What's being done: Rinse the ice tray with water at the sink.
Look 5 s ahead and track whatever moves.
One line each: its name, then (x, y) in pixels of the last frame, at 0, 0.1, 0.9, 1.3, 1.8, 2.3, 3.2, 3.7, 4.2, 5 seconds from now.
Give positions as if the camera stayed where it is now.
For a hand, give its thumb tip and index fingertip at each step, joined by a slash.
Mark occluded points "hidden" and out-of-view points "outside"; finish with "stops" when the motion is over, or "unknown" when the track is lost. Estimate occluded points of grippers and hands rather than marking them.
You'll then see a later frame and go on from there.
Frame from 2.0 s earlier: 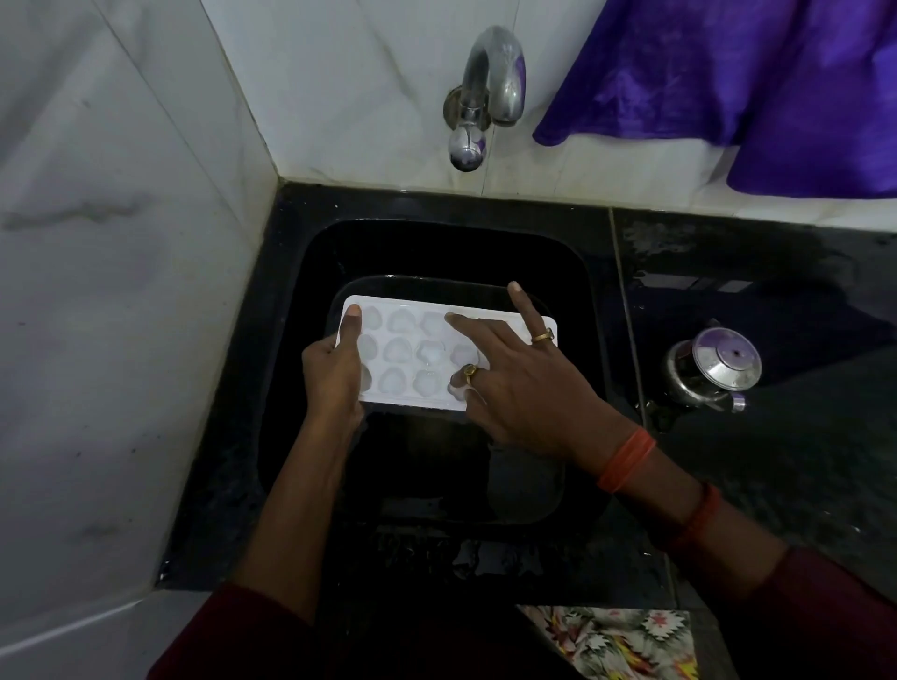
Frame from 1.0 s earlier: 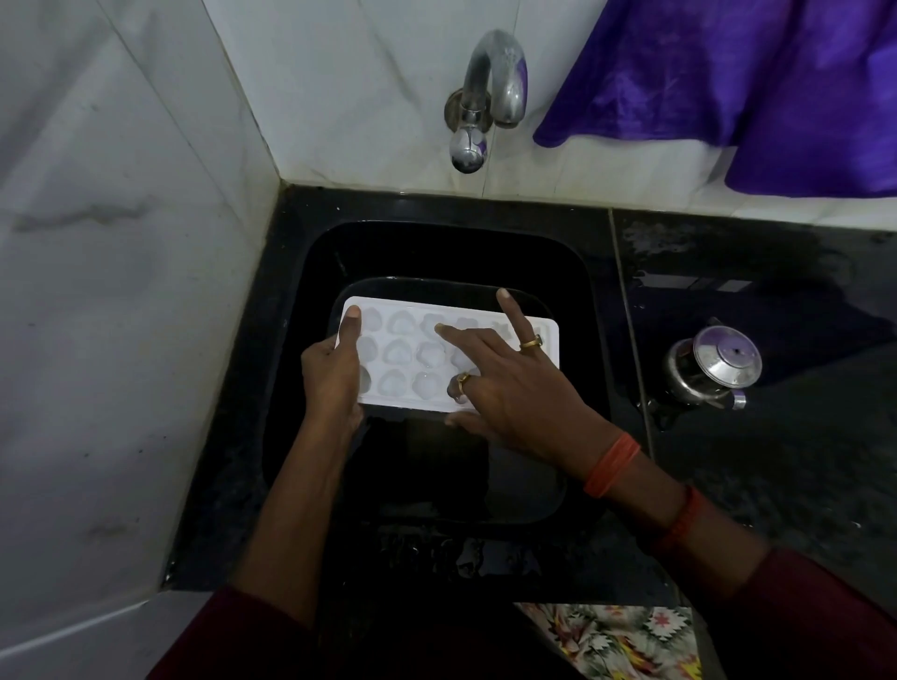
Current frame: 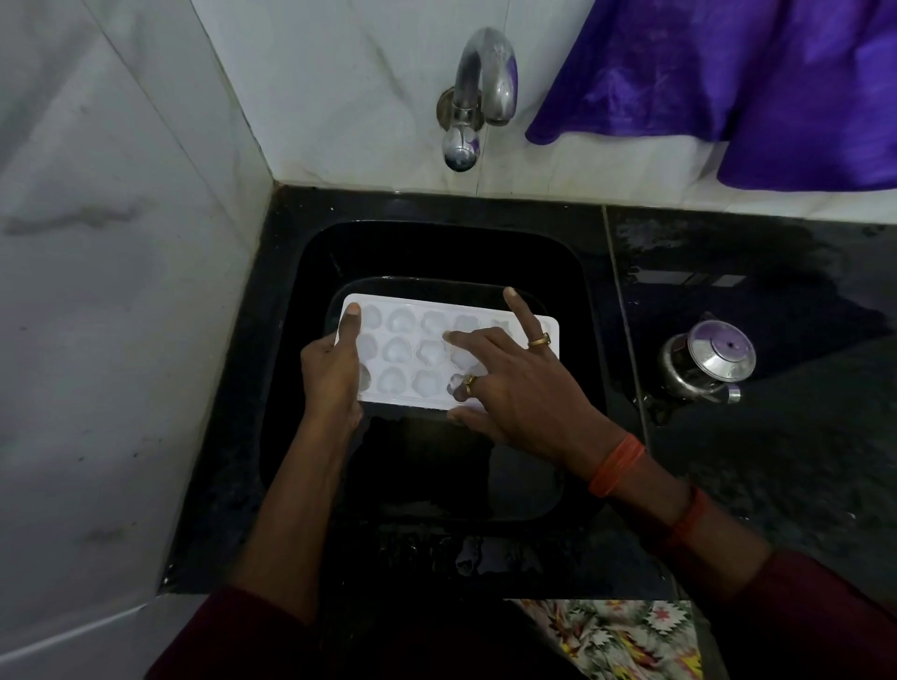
left hand: (357, 305)/(370, 337) (355, 305)/(369, 338) (356, 302)/(368, 336) (356, 305)/(368, 340) (353, 304)/(365, 340) (351, 304)/(365, 339) (356, 304)/(372, 337) (364, 302)/(378, 333) (364, 301)/(380, 330) (369, 294)/(385, 322)
right hand: (450, 411)/(464, 395) (450, 409)/(464, 394) (452, 406)/(469, 391) (454, 406)/(476, 391) (453, 406)/(474, 380) (452, 404)/(463, 377) (438, 348)/(442, 327) (440, 340)/(442, 326) (442, 336)/(446, 317) (448, 331)/(461, 318)

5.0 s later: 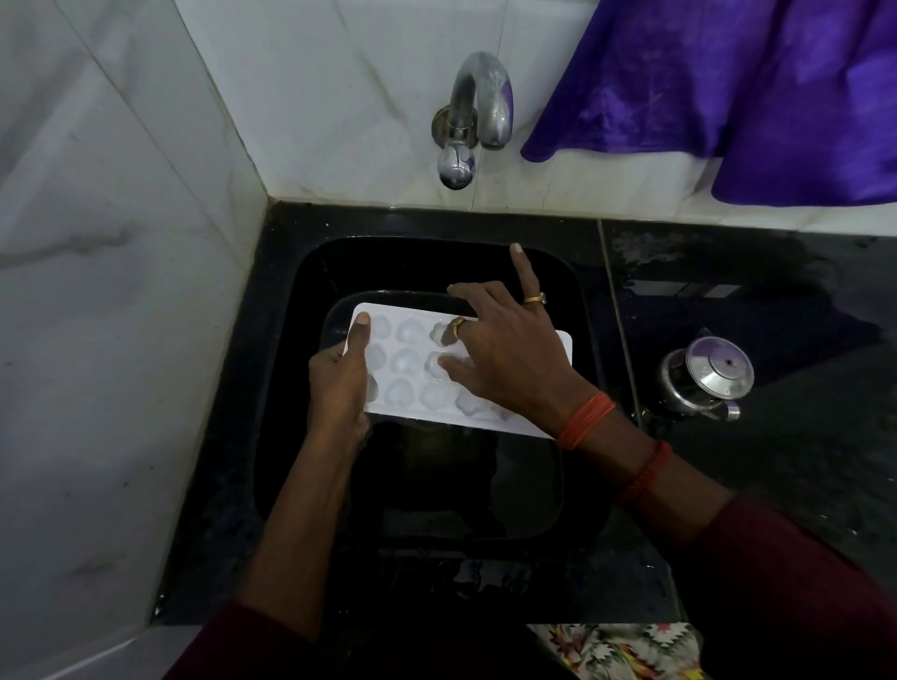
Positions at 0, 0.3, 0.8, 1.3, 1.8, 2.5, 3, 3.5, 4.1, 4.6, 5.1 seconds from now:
left hand: (365, 315)/(381, 343) (365, 317)/(379, 348) (358, 318)/(373, 350) (358, 317)/(372, 351) (353, 320)/(367, 356) (347, 316)/(365, 353) (348, 316)/(361, 353) (351, 314)/(365, 347) (353, 313)/(370, 347) (351, 314)/(364, 352) (347, 319)/(363, 356)
right hand: (446, 353)/(458, 338) (445, 354)/(449, 337) (423, 391)/(435, 373) (428, 383)/(440, 380) (425, 385)/(437, 379) (418, 383)/(434, 369) (419, 380)/(434, 365) (418, 376)/(440, 364) (416, 422)/(430, 397) (413, 419)/(435, 388) (414, 413)/(433, 399)

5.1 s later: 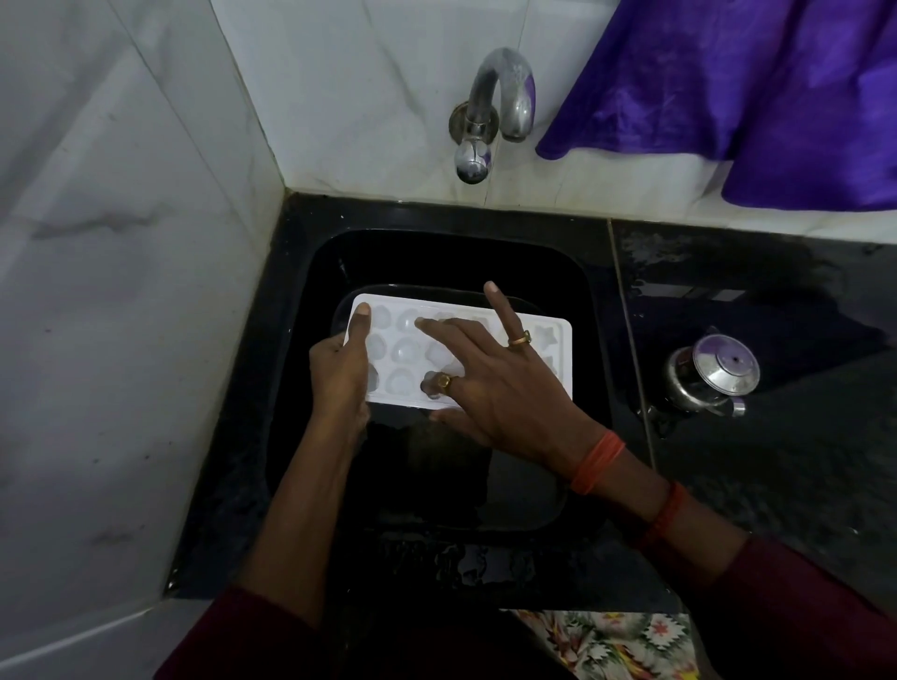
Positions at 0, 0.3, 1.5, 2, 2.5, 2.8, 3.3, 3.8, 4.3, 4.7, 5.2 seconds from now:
right hand: (428, 397)/(446, 385) (419, 406)/(445, 391) (404, 418)/(413, 388) (398, 413)/(411, 396) (406, 407)/(422, 394) (399, 403)/(416, 380) (395, 395)/(409, 356) (404, 365)/(407, 363) (403, 357)/(415, 352) (405, 353)/(424, 353) (408, 336)/(417, 321)

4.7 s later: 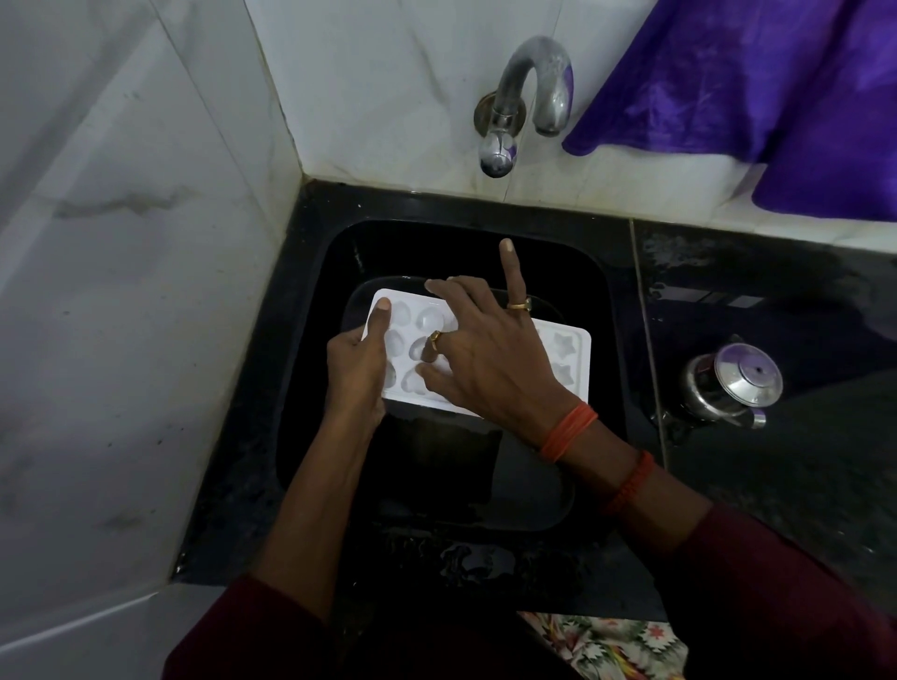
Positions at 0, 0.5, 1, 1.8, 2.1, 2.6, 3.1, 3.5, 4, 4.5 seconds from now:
left hand: (384, 300)/(397, 337) (380, 299)/(395, 333) (381, 303)/(396, 335) (381, 304)/(396, 337) (374, 301)/(394, 337) (370, 303)/(390, 332) (371, 304)/(392, 340) (367, 308)/(387, 336) stops
right hand: (423, 349)/(442, 349) (427, 331)/(435, 317) (429, 332)/(431, 326) (428, 332)/(446, 326) (431, 333)/(447, 327) (418, 337)/(426, 331) (411, 334)/(420, 326) (411, 333)/(417, 315) (414, 331)/(405, 335) (408, 332)/(412, 353)

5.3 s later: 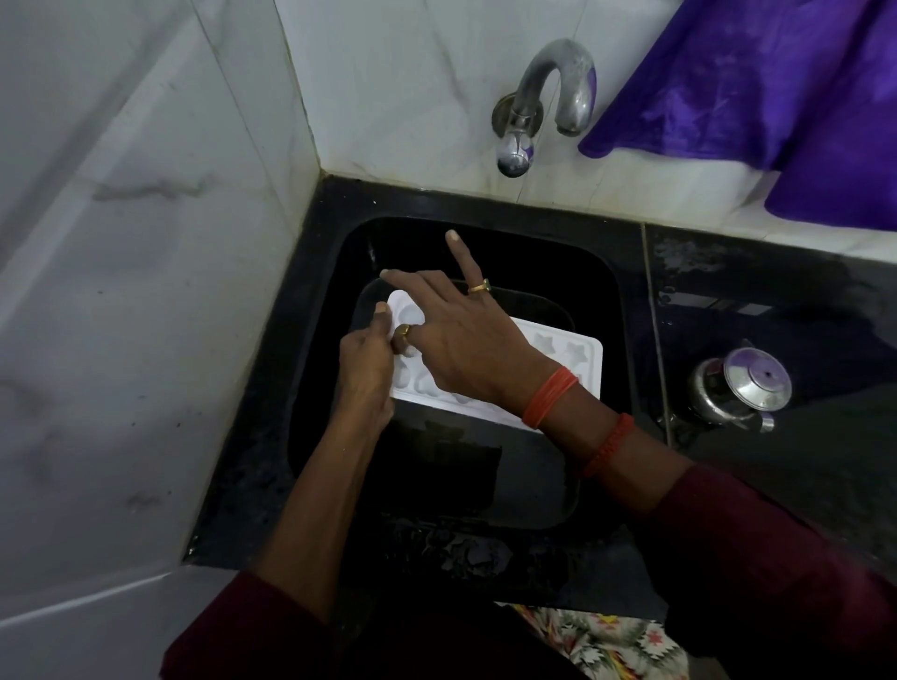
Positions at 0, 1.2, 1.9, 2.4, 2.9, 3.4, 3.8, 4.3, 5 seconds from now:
white plastic ice tray: (486, 363) (483, 356) (482, 352) (480, 350) (471, 350) (481, 351) (487, 338) (483, 342) (465, 293)
left hand: (381, 304)/(407, 333) (377, 298)/(404, 321) (375, 301)/(400, 324) (368, 301)/(397, 323) (363, 305)/(390, 326) (387, 327)/(401, 326) (406, 321)/(430, 349) (405, 326)/(425, 347) (377, 267)/(404, 275)
right hand: (427, 337)/(414, 343) (415, 342)/(420, 364) (413, 352)/(404, 363) (408, 358)/(394, 316) (459, 362)/(460, 307) (552, 337)/(537, 331) (558, 345)/(546, 352) (552, 328)/(537, 332) (519, 151)/(504, 169)

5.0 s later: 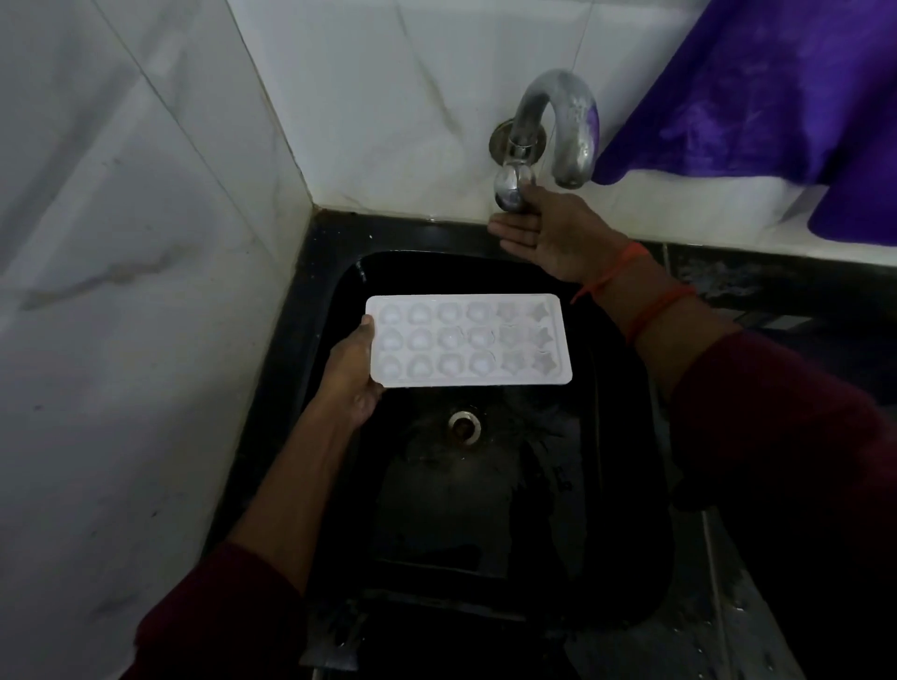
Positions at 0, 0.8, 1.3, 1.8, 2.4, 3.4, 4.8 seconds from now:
white plastic ice tray: (467, 339) (477, 327) (492, 320) (533, 312) (502, 326) (538, 321) (453, 327)
left hand: (370, 316)/(400, 323) (379, 306)/(407, 312) (398, 302)/(427, 306) (432, 303)/(459, 308) (424, 335)/(447, 339) (458, 305)/(476, 308) (370, 311)/(388, 313)
right hand: (520, 185)/(505, 201) (512, 195)/(510, 209) (512, 292)/(534, 247) (455, 328)/(446, 282) (555, 304)/(560, 300) (475, 305)/(495, 259) (544, 281)/(552, 272)

